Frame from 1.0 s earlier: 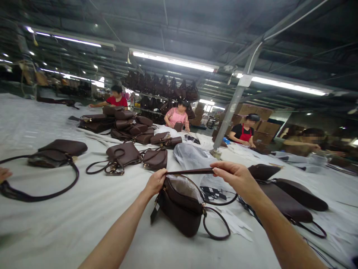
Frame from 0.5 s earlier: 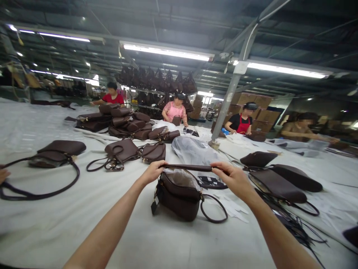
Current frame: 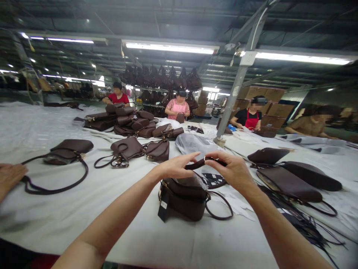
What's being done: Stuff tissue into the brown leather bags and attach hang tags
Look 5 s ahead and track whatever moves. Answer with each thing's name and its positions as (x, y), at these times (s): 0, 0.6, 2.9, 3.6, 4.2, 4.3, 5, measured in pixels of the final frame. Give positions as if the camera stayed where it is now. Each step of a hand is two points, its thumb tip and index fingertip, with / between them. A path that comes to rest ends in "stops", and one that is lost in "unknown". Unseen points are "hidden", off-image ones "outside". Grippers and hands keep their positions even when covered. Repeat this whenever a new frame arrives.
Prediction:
left hand: (192, 174)/(203, 161) (161, 129)/(169, 133) (190, 145)/(185, 147) (202, 168)/(198, 166) (196, 164)/(191, 164) (195, 161)/(192, 163) (182, 135)/(183, 140)
right hand: (207, 160)/(204, 158) (197, 176)/(191, 174) (202, 160)/(203, 167) (197, 164)/(189, 147) (197, 165)/(190, 147) (197, 163)/(190, 144) (187, 169)/(180, 165)

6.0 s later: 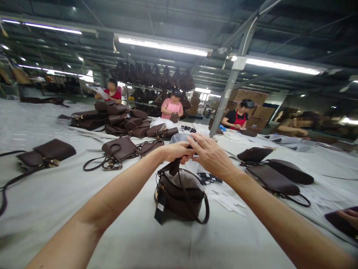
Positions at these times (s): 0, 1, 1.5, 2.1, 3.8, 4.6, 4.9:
brown leather bag with long strap and black hang tag: (181, 196) (188, 191) (193, 190) (190, 201) (182, 211) (180, 206) (180, 208)
white paper tie strip: hidden (219, 199) (226, 200) (236, 200) hidden (193, 188) (192, 188)
left hand: (199, 156)/(191, 154) (187, 154)/(181, 156) (183, 162)/(178, 164) (182, 169)/(176, 172) (185, 181)/(193, 162) (184, 170)/(186, 172) (188, 176)/(188, 174)
right hand: (194, 154)/(188, 143) (224, 196)/(226, 199) (228, 195)/(230, 200) (234, 195)/(234, 190) unknown

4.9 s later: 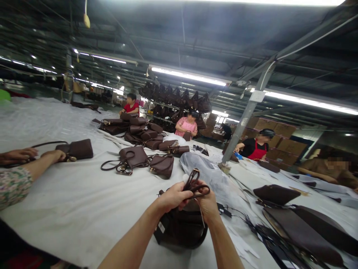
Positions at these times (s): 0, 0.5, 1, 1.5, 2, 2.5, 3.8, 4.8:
white paper tie strip: (196, 208) (195, 208) (195, 197) (192, 192) (191, 196) (193, 192) (195, 193) (200, 174)
left hand: (194, 195)/(194, 192) (191, 185)/(188, 189) (193, 195)/(191, 198) (192, 196)/(192, 201) (188, 199)/(190, 204) (190, 197)/(191, 206) (190, 199)/(190, 202) (207, 184)/(203, 192)
right hand: (190, 189)/(193, 183) (187, 190)/(191, 184) (190, 199)/(187, 190) (191, 188)/(192, 179) (190, 190)/(192, 189) (193, 190)/(195, 191) (203, 175)/(202, 179) (200, 168)/(198, 160)

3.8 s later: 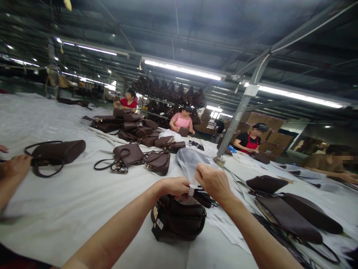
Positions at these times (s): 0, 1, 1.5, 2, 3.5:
brown leather bag with long strap and black hang tag: (180, 217) (183, 216) (187, 214) (179, 215) (181, 214)
white paper tie strip: (192, 189) (198, 170) (183, 159) (170, 150) (195, 164)
left hand: (188, 195)/(187, 198) (204, 180)/(200, 188) (206, 178)/(196, 188) (188, 154)/(188, 161) (200, 181)/(197, 186)
right hand: (200, 171)/(199, 174) (197, 163)/(195, 156) (195, 151)/(195, 150) (180, 219)/(179, 192) (196, 183)/(192, 165)

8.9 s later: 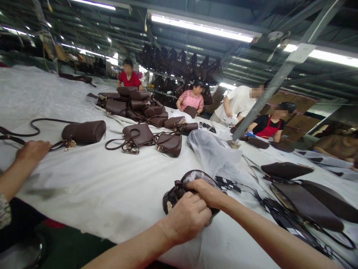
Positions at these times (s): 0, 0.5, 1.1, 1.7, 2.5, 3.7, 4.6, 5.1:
brown leather bag with long strap and black hang tag: (189, 200) (190, 201) (188, 198) (195, 199) (213, 213) (211, 218) (217, 230) (198, 208)
left hand: (211, 218)/(208, 219) (176, 183)/(177, 180) (175, 181)/(188, 185) (181, 191)/(179, 195) (202, 206)/(212, 199) (213, 225)/(218, 223) (218, 243)/(212, 240) (176, 196)/(189, 199)
right hand: (191, 194)/(188, 199) (185, 190)/(184, 195) (185, 191)/(177, 190) (227, 180)/(225, 187) (222, 200)/(216, 187) (245, 232)/(232, 226) (233, 247)/(223, 250) (219, 186)/(216, 187)

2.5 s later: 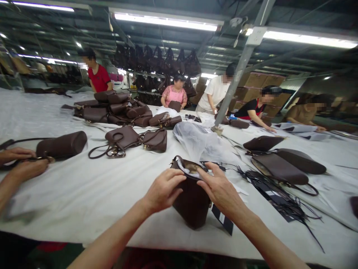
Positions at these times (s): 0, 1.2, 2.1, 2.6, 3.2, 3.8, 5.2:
brown leather bag with long strap and black hang tag: (192, 196) (192, 201) (189, 208) (180, 194) (189, 201) (196, 201) (181, 180)
left hand: (181, 192)/(188, 183) (194, 206)/(197, 204) (194, 220)/(190, 218) (158, 189)/(170, 189) (165, 187)/(181, 181) (187, 174)/(191, 170) (196, 194)/(198, 194)
right hand: (200, 183)/(196, 173) (222, 205)/(211, 203) (196, 217)/(191, 222) (198, 171)/(196, 173) (185, 171)/(177, 162) (207, 172)/(203, 167) unknown

